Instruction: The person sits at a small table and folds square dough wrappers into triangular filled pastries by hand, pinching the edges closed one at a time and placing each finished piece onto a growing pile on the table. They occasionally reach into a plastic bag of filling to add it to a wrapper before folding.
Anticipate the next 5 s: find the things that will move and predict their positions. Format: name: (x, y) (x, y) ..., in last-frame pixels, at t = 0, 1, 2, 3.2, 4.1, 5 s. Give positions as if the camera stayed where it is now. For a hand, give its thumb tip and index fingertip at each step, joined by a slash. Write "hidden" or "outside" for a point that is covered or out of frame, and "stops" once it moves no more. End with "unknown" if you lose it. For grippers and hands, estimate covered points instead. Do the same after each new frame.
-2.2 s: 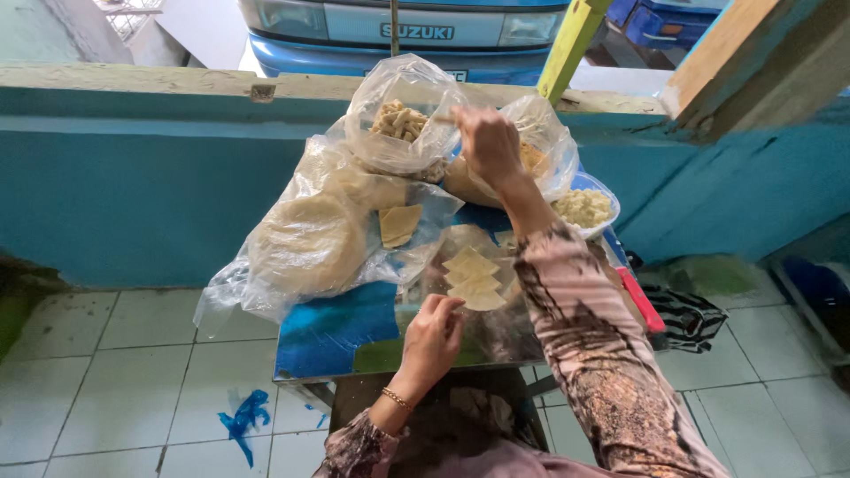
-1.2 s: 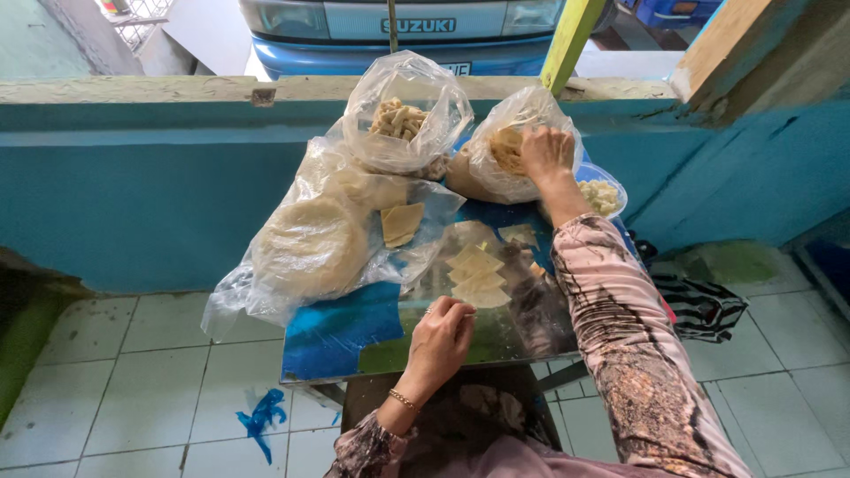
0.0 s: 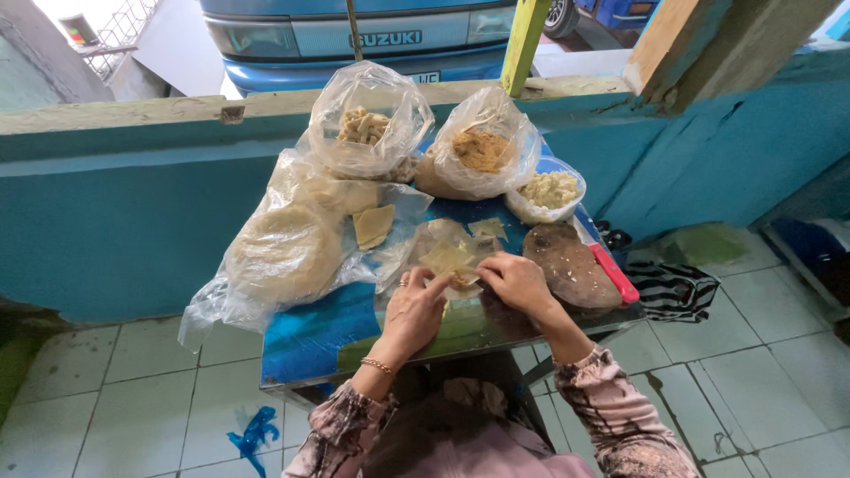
small pale plastic spoon: (471, 278) (511, 166) (485, 166) stops
thin dough wrapper: (460, 283) (460, 283) (454, 289) (454, 290) (466, 308) (468, 307)
left hand: (440, 300)/(451, 278) (434, 290)/(427, 289) (434, 287)/(429, 283) (452, 304)/(448, 299) (459, 318)/(456, 316) (462, 313)/(460, 313)
right hand: (480, 270)/(480, 268) (516, 164)/(517, 173) (471, 297)/(477, 288) (464, 299)/(459, 293) (475, 324)/(472, 318) (471, 324)/(472, 316)

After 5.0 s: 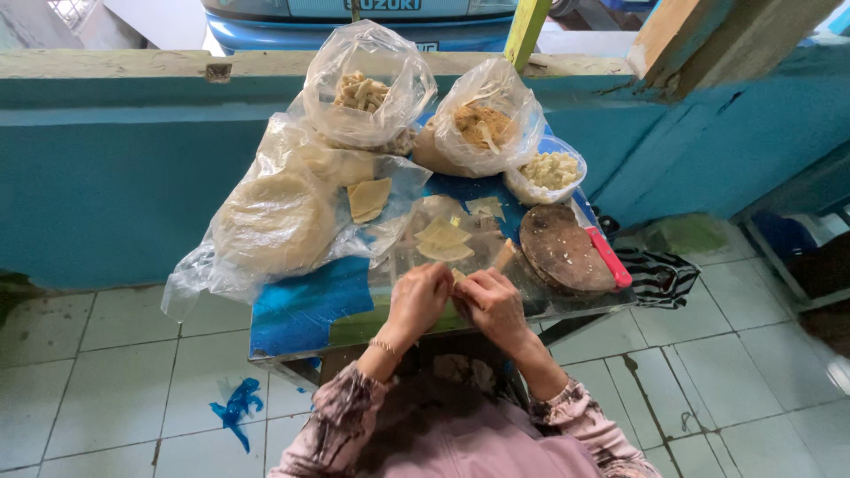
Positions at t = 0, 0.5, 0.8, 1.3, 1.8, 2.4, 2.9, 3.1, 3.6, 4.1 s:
small pale plastic spoon: (485, 135) (485, 135) (485, 135) (485, 135) (485, 135) (475, 127) (483, 126) (502, 141) (466, 243) (464, 240)
thin dough wrapper: (457, 278) (456, 284) (458, 283) (452, 278) (392, 82) hidden hidden hidden hidden hidden
left hand: (450, 283)/(449, 283) (453, 289)/(446, 289) (454, 292)/(450, 291) (433, 267)/(434, 255) (432, 271)/(436, 266) (441, 285)/(443, 267) (433, 275)/(435, 264) (434, 273)/(437, 264) (431, 266)/(442, 239) (437, 268)/(447, 246)
right hand: (459, 294)/(460, 287) (461, 295)/(462, 286) (463, 289)/(465, 285) (447, 305)/(456, 271) (409, 77)/(400, 58) (486, 118)/(486, 123) (488, 117)/(489, 122) (511, 124)/(513, 129) (476, 236)/(475, 234) (473, 231)/(473, 231)

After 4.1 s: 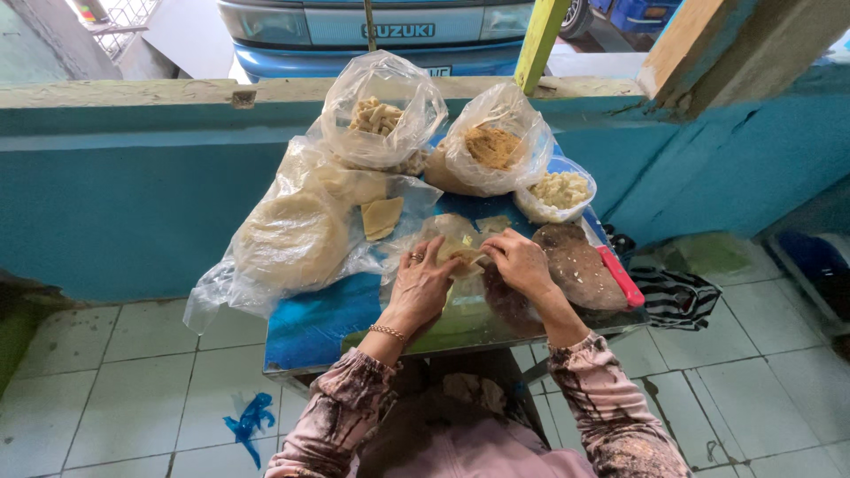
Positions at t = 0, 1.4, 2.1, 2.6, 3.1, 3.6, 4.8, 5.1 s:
small pale plastic spoon: (475, 256) (500, 155) stops
thin dough wrapper: (462, 263) (456, 262) (455, 269) (451, 268) (449, 268) (457, 307) (456, 301) (465, 304)
left hand: (449, 284)/(459, 263) (436, 267)/(427, 259) (444, 266)/(443, 256) (441, 273)/(444, 267) (442, 265)/(442, 264) (456, 311)/(453, 310) (450, 302)/(449, 301) (455, 307)/(452, 309)
right hand: (485, 248)/(484, 247) (476, 272)/(485, 269) (466, 279)/(467, 262) (457, 281)/(457, 276) (461, 275)/(455, 269) (467, 310)/(468, 304) (462, 315)/(462, 307) (476, 305)/(469, 296)

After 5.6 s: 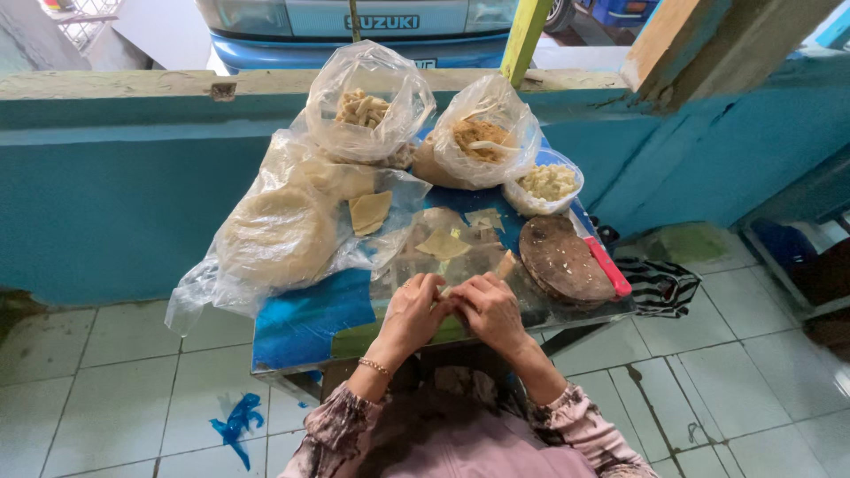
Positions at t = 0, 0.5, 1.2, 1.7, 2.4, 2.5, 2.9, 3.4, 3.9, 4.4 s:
small pale plastic spoon: (489, 146) (489, 146) (489, 146) (480, 131) (485, 137) (494, 147) (466, 226) (459, 235) (459, 233) (492, 137)
thin dough wrapper: (446, 297) (440, 272) hidden hidden hidden hidden hidden hidden hidden hidden
left hand: (445, 298)/(440, 296) (412, 277)/(417, 268) (423, 275)/(431, 261) (419, 259)/(425, 248) (422, 242)/(416, 240) (421, 241)/(417, 240) (428, 244)/(434, 232) (435, 263)/(448, 244) (428, 260)/(435, 246) (419, 251)/(410, 243)
right hand: (453, 300)/(455, 292) (439, 281)/(439, 271) (463, 192)/(462, 186) (482, 137)/(480, 137) (492, 127)/(493, 132) (496, 131)/(497, 136) (477, 216)/(478, 216) (467, 231)/(469, 231) (470, 229)/(469, 227) (497, 120)/(498, 125)

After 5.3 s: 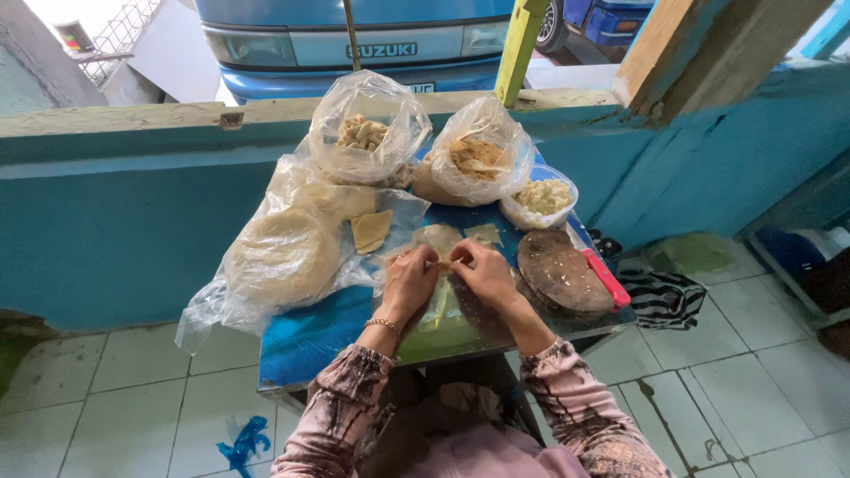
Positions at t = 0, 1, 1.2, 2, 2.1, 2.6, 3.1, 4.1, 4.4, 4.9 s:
thin dough wrapper: (444, 263) (439, 255) (439, 250) (441, 290) (443, 288) (439, 281) hidden hidden hidden hidden
stack of cut dough wrappers: (371, 230) (371, 230) (371, 230) (371, 230) (371, 230) (371, 230) (371, 230) (389, 231) (424, 246) (424, 249)
left hand: (435, 266)/(434, 259) (435, 248)/(433, 247) (436, 255)/(434, 253) (434, 279)/(432, 280) (437, 285)/(435, 284) (416, 268)/(419, 261) (416, 298)/(420, 293) (383, 238)/(360, 213) (408, 238)/(407, 231) (407, 250)/(402, 245)
right hand: (454, 265)/(457, 255) (443, 267)/(443, 259) (441, 260)/(441, 254) (451, 299)/(452, 291) (450, 293)/(450, 285) (436, 309)/(445, 272) (390, 118)/(374, 75) (390, 244)/(389, 226) (426, 236)/(427, 228) (422, 237)/(419, 228)

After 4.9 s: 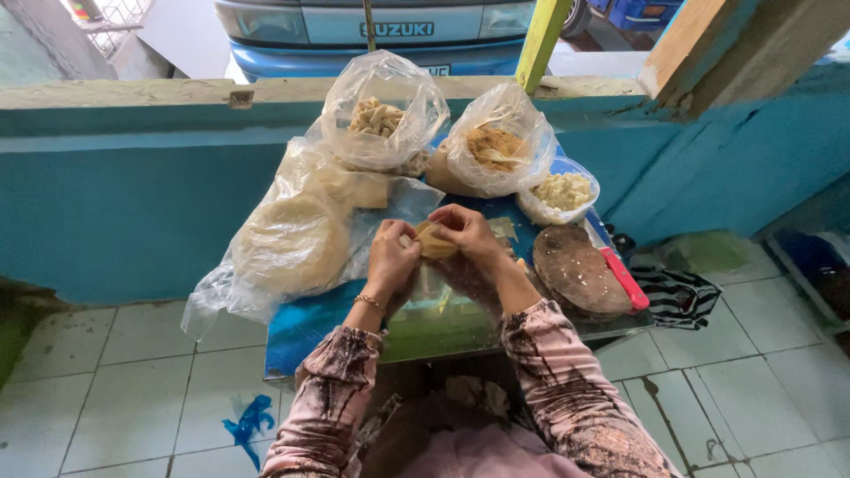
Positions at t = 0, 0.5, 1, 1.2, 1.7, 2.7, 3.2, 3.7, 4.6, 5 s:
stack of cut dough wrappers: (434, 240) (424, 239) (424, 236) (423, 230) (421, 230) (366, 223) stops
thin layer of dough wrappers: hidden hidden hidden hidden hidden (432, 224) (424, 240) (414, 246) (423, 249) (432, 236)
left hand: (416, 241)/(412, 236) (412, 241)/(402, 216) (410, 228)/(413, 218) (410, 222)/(413, 214) (417, 225)/(416, 213) (417, 224)/(407, 204) (420, 224)/(416, 220) (410, 223)/(409, 214) (418, 230)/(422, 228) (412, 227)/(413, 226)
right hand: (433, 228)/(430, 218) (425, 234)/(423, 222) (428, 231)/(425, 226) (430, 222)/(425, 219) (426, 224)/(422, 221) (442, 211)/(440, 207) (438, 223)/(435, 215) (424, 250)/(421, 233) (430, 232)/(431, 224) (449, 216)/(445, 216)

